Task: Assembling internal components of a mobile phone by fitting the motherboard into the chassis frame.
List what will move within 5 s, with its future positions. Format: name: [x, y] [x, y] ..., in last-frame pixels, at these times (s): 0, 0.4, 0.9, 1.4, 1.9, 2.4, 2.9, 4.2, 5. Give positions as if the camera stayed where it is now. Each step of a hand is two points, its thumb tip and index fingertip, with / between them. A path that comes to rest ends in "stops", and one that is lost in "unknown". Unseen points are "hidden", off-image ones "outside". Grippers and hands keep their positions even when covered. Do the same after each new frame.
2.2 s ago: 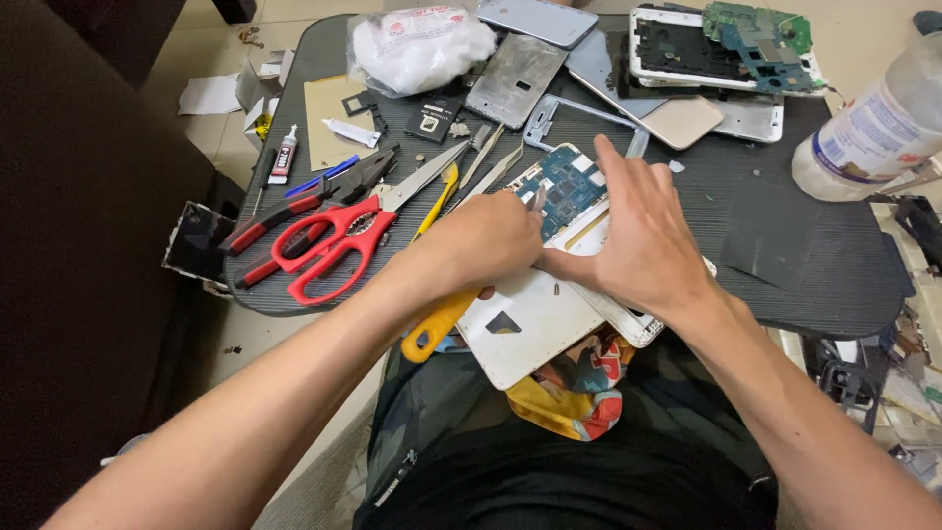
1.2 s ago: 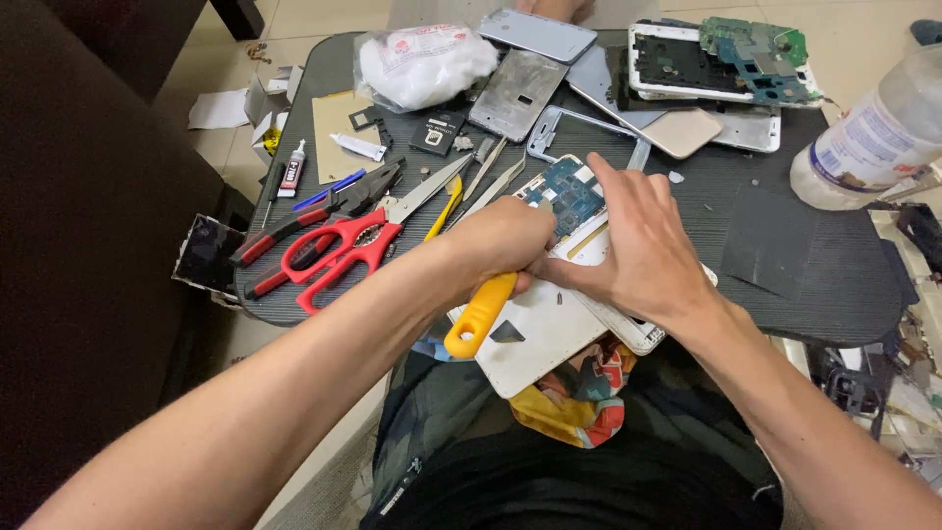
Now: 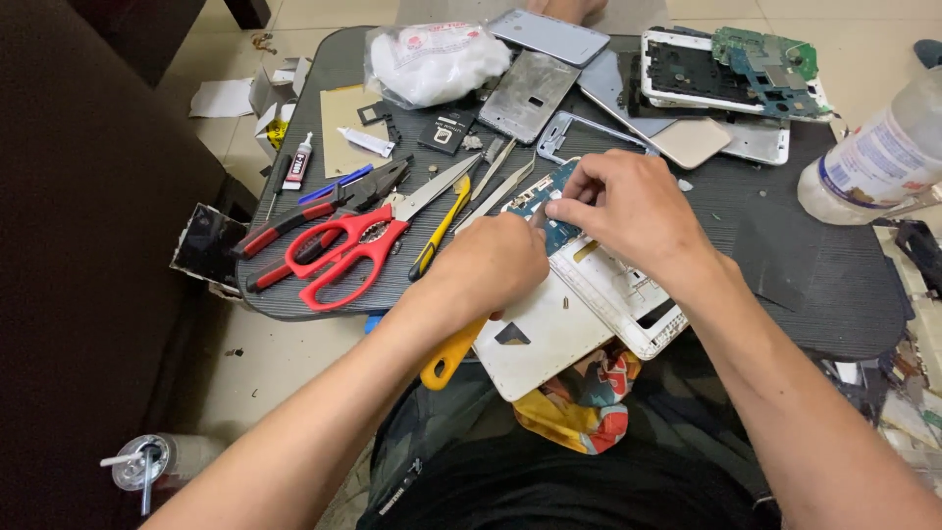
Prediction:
yellow-handled knife: [468, 330] [468, 333] [466, 336] [466, 339] [457, 343] [537, 205] [539, 211] [548, 210] [550, 207]
white phone chassis with blue motherboard: [596, 258] [596, 260] [592, 258] [593, 254] [588, 249] [601, 239] stops
left hand: [530, 230]/[516, 255] [529, 236]/[519, 264] [530, 232]/[518, 261] [524, 225]/[516, 259] [521, 229]/[510, 232] [527, 218]/[501, 239] [522, 217]/[507, 239] [532, 224]/[525, 216] [543, 228]/[511, 236]
right hand: [560, 212]/[572, 206] [562, 202]/[573, 205] [577, 194]/[574, 190] [590, 185]/[574, 180] [553, 208]/[605, 160] [545, 257]/[624, 159] [545, 266]/[621, 157] [549, 269]/[610, 161] [548, 270]/[609, 162]

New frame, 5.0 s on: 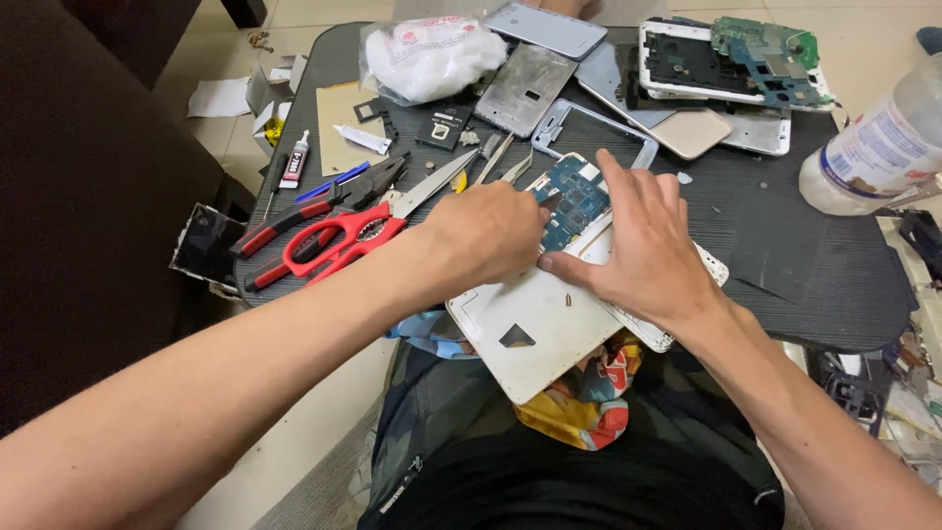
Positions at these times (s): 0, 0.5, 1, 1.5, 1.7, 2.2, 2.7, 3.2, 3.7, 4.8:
yellow-handled knife: [546, 203] [463, 289] [517, 173] [471, 144] [469, 149] [436, 233] stops
white phone chassis with blue motherboard: [602, 236] [603, 237] [605, 238] [600, 237] [612, 230] [618, 228] [623, 223] stops
white flat device panel: [536, 324] [536, 324] [536, 324] [547, 324] [565, 322] [570, 321] [575, 320] [577, 322] [577, 322] [566, 323]
small white wad of tissue: hidden hidden hidden hidden hidden hidden hidden [572, 272] [575, 275] [550, 211]
left hand: [540, 224]/[508, 233] [532, 241]/[527, 271] [504, 202]/[495, 216] [442, 179]/[438, 159] [460, 184]/[442, 160] [543, 281]/[517, 262] [546, 277]/[553, 271] [556, 285]/[552, 269] [553, 281]/[554, 263] [538, 215]/[545, 186]
right hand: [545, 266]/[605, 156] [548, 262]/[604, 156] [547, 264]/[601, 163] [558, 261]/[571, 201] [568, 253]/[581, 192] [563, 256]/[616, 162] [573, 241]/[625, 155] [587, 226]/[627, 157] [585, 226]/[627, 153] [569, 248]/[627, 149]

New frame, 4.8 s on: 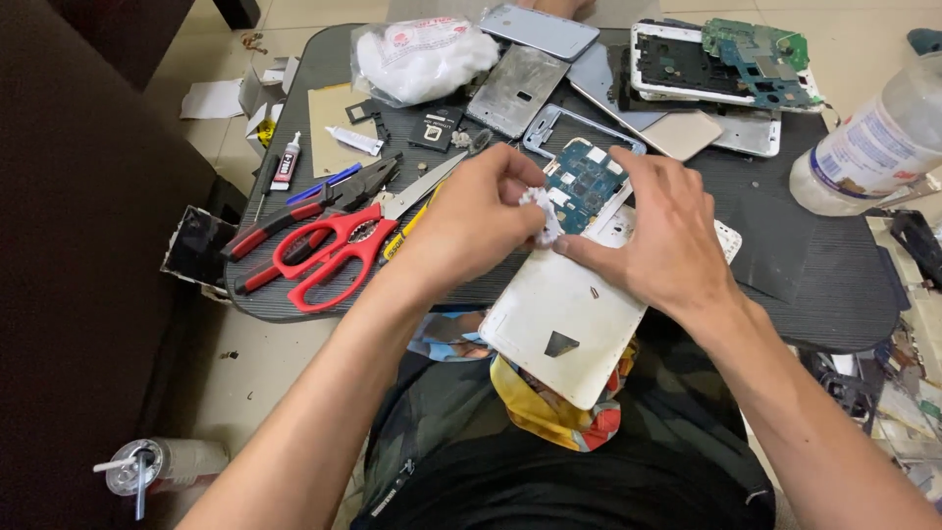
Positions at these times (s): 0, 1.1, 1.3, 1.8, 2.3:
left hand: [530, 218]/[537, 188] [541, 199]/[542, 197] [543, 198]/[541, 201] [543, 197]/[536, 202] [539, 198]/[528, 206]
right hand: [561, 250]/[617, 152] [552, 255]/[621, 114] stops

